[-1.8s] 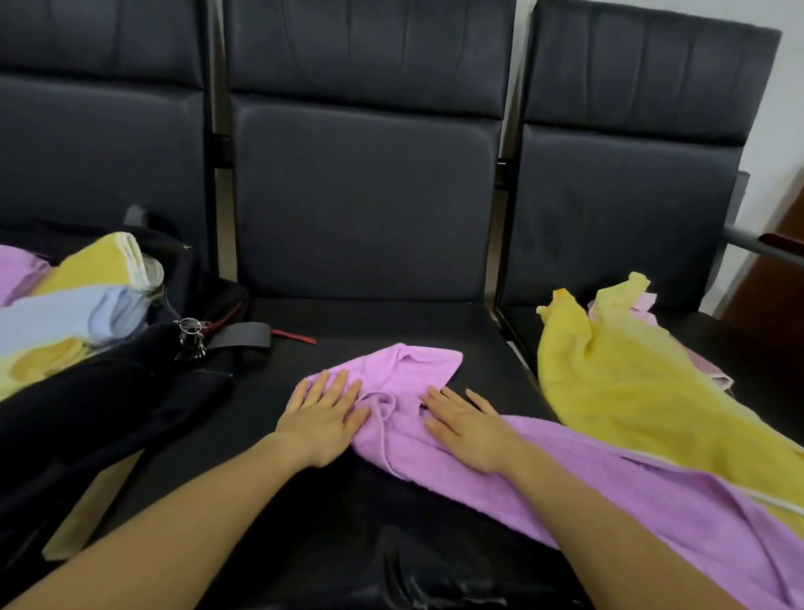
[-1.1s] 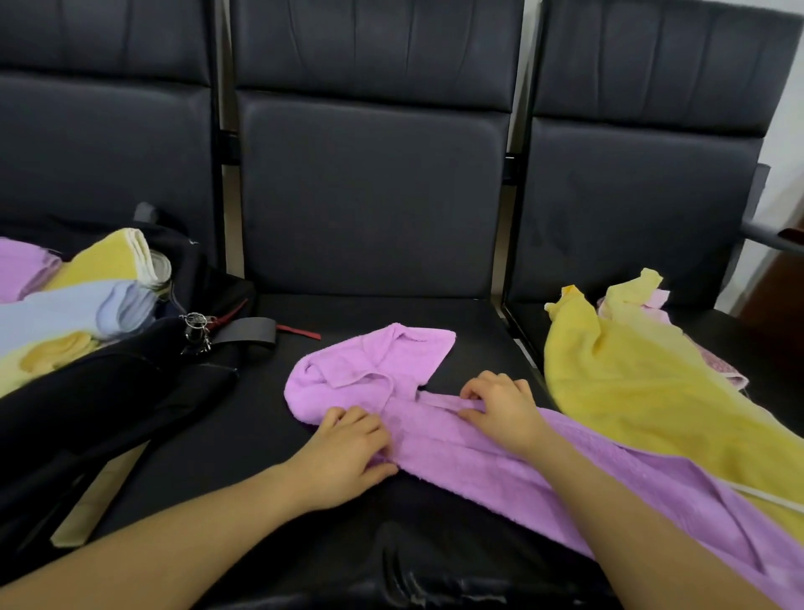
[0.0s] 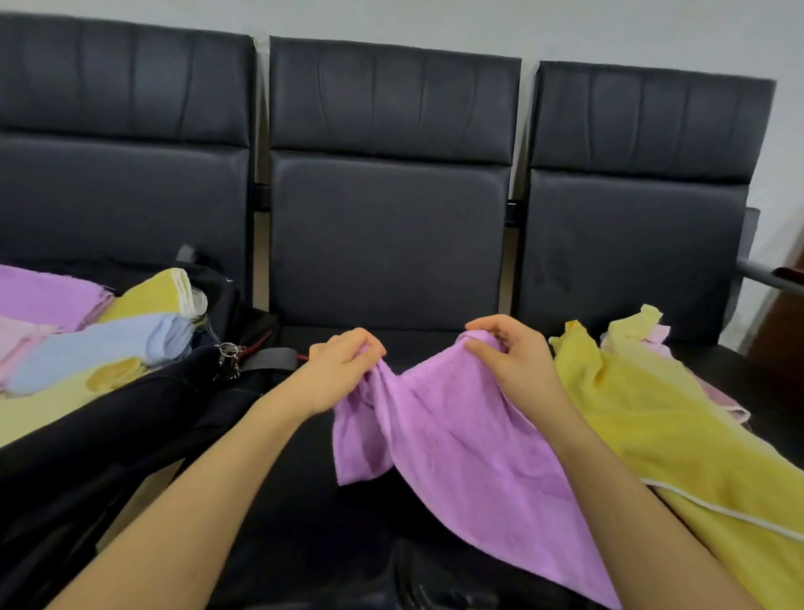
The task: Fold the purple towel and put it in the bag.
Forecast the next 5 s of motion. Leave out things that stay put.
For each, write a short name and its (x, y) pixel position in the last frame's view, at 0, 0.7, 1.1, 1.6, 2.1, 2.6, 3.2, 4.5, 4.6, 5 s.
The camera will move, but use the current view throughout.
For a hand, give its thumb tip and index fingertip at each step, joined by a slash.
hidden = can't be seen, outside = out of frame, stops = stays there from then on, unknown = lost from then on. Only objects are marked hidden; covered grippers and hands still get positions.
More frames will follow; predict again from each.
purple towel: (465, 447) (457, 430) (432, 444) (439, 435) (439, 422) (391, 330) (418, 338) (399, 342) (398, 337) (408, 313)
left hand: (373, 347)/(384, 359) (378, 335)/(382, 347) (388, 328)/(395, 333) (420, 365)/(421, 351) (372, 312)/(379, 300) (327, 196)/(334, 162) (259, 167)/(276, 136) (247, 155)/(253, 168) (246, 143)/(246, 159) (223, 115)/(224, 125)
right hand: (470, 339)/(464, 328) (476, 317)/(467, 308) (398, 364)/(398, 345) (422, 347)/(421, 344) (444, 330)/(440, 311) (503, 187)/(506, 165) (584, 154)/(591, 131) (594, 198)/(580, 192) (600, 190)/(587, 183) (632, 141)/(618, 139)

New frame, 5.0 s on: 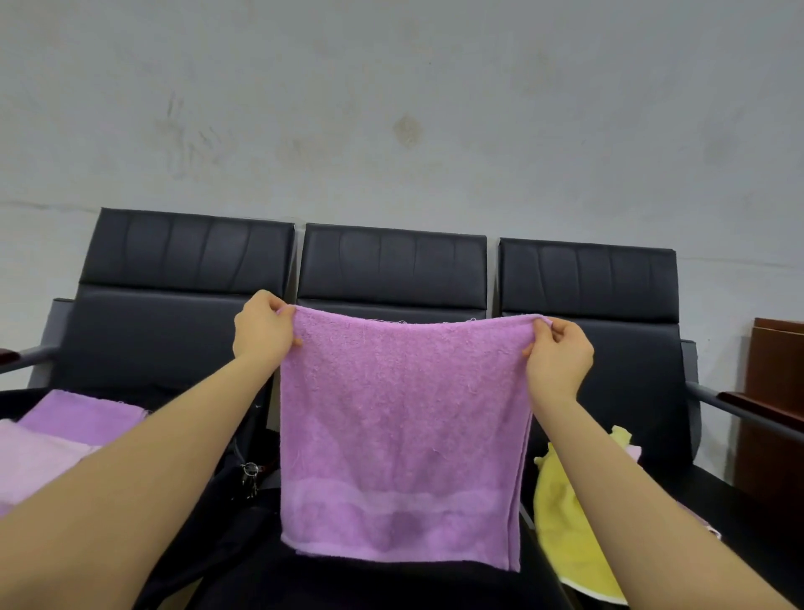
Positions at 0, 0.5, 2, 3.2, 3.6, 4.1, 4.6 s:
purple towel: (404, 438) (406, 483) (411, 472) (418, 544) (412, 562) (400, 562) (397, 550)
left hand: (287, 303)/(286, 309) (283, 334)/(279, 338) (301, 420)/(302, 425) (369, 501)/(358, 489) (363, 526)/(352, 493) (360, 533)/(347, 498) (359, 523)/(350, 490)
right hand: (545, 322)/(537, 318) (555, 329)/(546, 343) (522, 408)/(511, 414) (481, 482)/(489, 482) (472, 507)/(486, 502) (431, 526)/(439, 498) (434, 524)/(442, 494)

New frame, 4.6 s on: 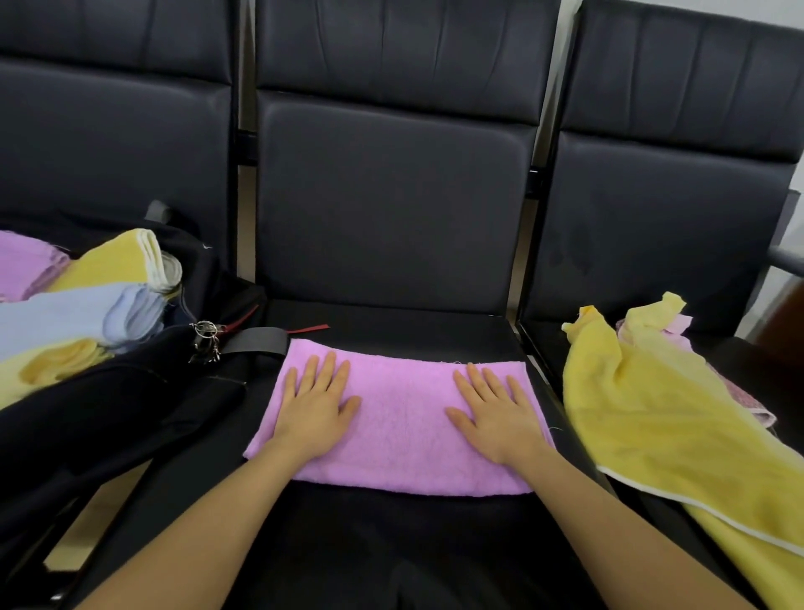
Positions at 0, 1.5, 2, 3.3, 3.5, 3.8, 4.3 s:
purple towel: (400, 423) (402, 438) (445, 442) (423, 415) stops
left hand: (354, 392)/(342, 354) (375, 362)/(387, 334) (430, 396)/(443, 380) (422, 473)/(437, 455) (422, 477)/(422, 463) (405, 475)/(399, 466) (407, 480)/(377, 445)
right hand: (449, 403)/(456, 363) (440, 423)/(440, 402) (493, 401)/(495, 378) (456, 452)/(451, 421) (473, 462)/(472, 458) (474, 473)/(471, 466) (478, 447)/(479, 447)

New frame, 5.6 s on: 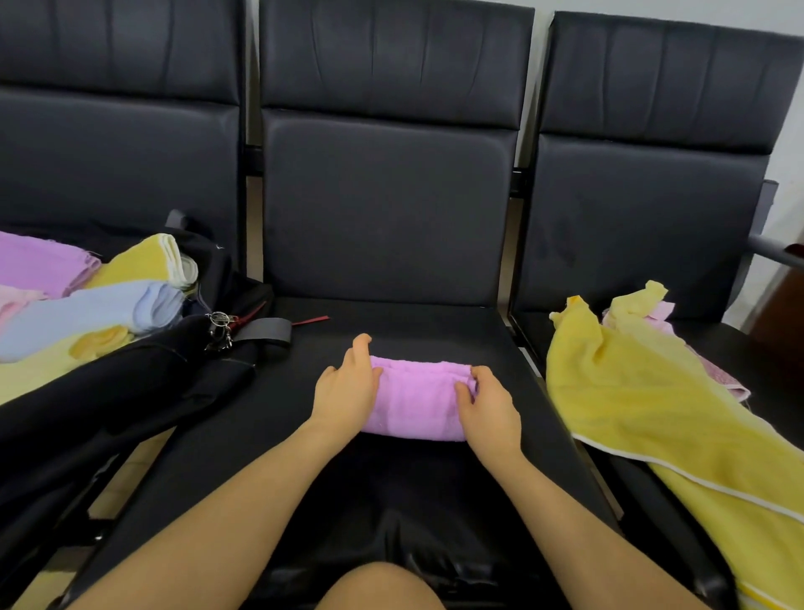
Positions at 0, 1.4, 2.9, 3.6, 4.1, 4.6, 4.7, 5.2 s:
purple towel: (417, 400) (417, 410) (184, 294) (116, 354) (127, 370) (127, 367) (124, 365) (68, 348)
left hand: (372, 360)/(362, 332) (377, 367)/(369, 346) (22, 279)/(27, 246) outside outside/(35, 331) (18, 342)/(29, 325) (2, 336)/(18, 326) (148, 291)/(164, 280)
right hand: (462, 378)/(471, 369) (449, 387)/(469, 371) (166, 246)/(167, 231) (71, 306)/(82, 268) (56, 330)/(69, 323) (68, 332)/(76, 311) (68, 330)/(76, 313) (229, 305)/(235, 290)

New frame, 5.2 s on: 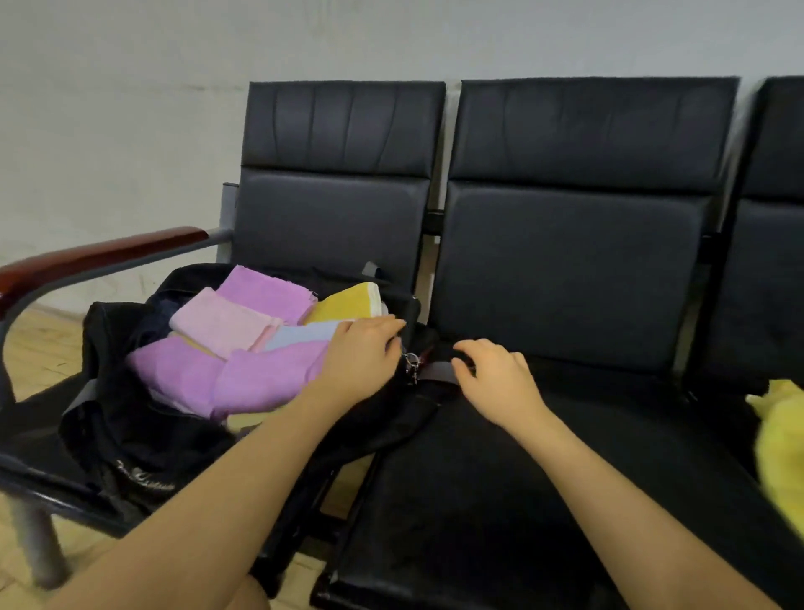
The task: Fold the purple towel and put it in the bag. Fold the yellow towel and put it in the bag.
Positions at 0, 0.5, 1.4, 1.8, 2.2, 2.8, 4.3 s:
yellow towel with white trim: (784, 453) (784, 453) outside outside outside outside (700, 527)
left hand: (396, 336)/(400, 327) (701, 435)/(711, 415) outside outside outside outside (609, 503)/(591, 463)
right hand: (453, 354)/(451, 340) (775, 481)/(759, 462) outside outside outside outside (693, 515)/(694, 481)

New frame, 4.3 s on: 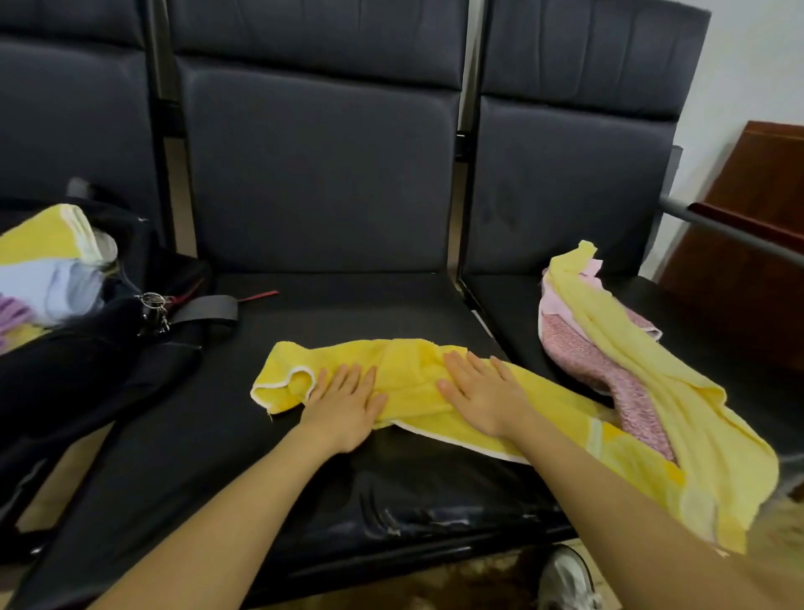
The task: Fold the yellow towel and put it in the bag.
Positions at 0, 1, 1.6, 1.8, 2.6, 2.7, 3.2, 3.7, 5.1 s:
yellow towel with white trim: (427, 392) (411, 393) (378, 380) (350, 385) (354, 390) (354, 391) (349, 367) (361, 351) (358, 339)
left hand: (381, 393)/(369, 362) (383, 401)/(374, 393) (319, 355)/(326, 355) (295, 374)/(303, 377) (301, 398)/(294, 382) (299, 395)/(295, 386) (252, 307)/(251, 311) (259, 292)/(263, 278) (254, 216)/(275, 193)
right hand: (440, 381)/(445, 352) (433, 362)/(435, 359) (377, 376)/(378, 379) (352, 398)/(357, 404) (381, 362)/(379, 367) (382, 358)/(381, 370) (411, 284)/(404, 287) (432, 265)/(425, 248) (403, 230)/(400, 210)

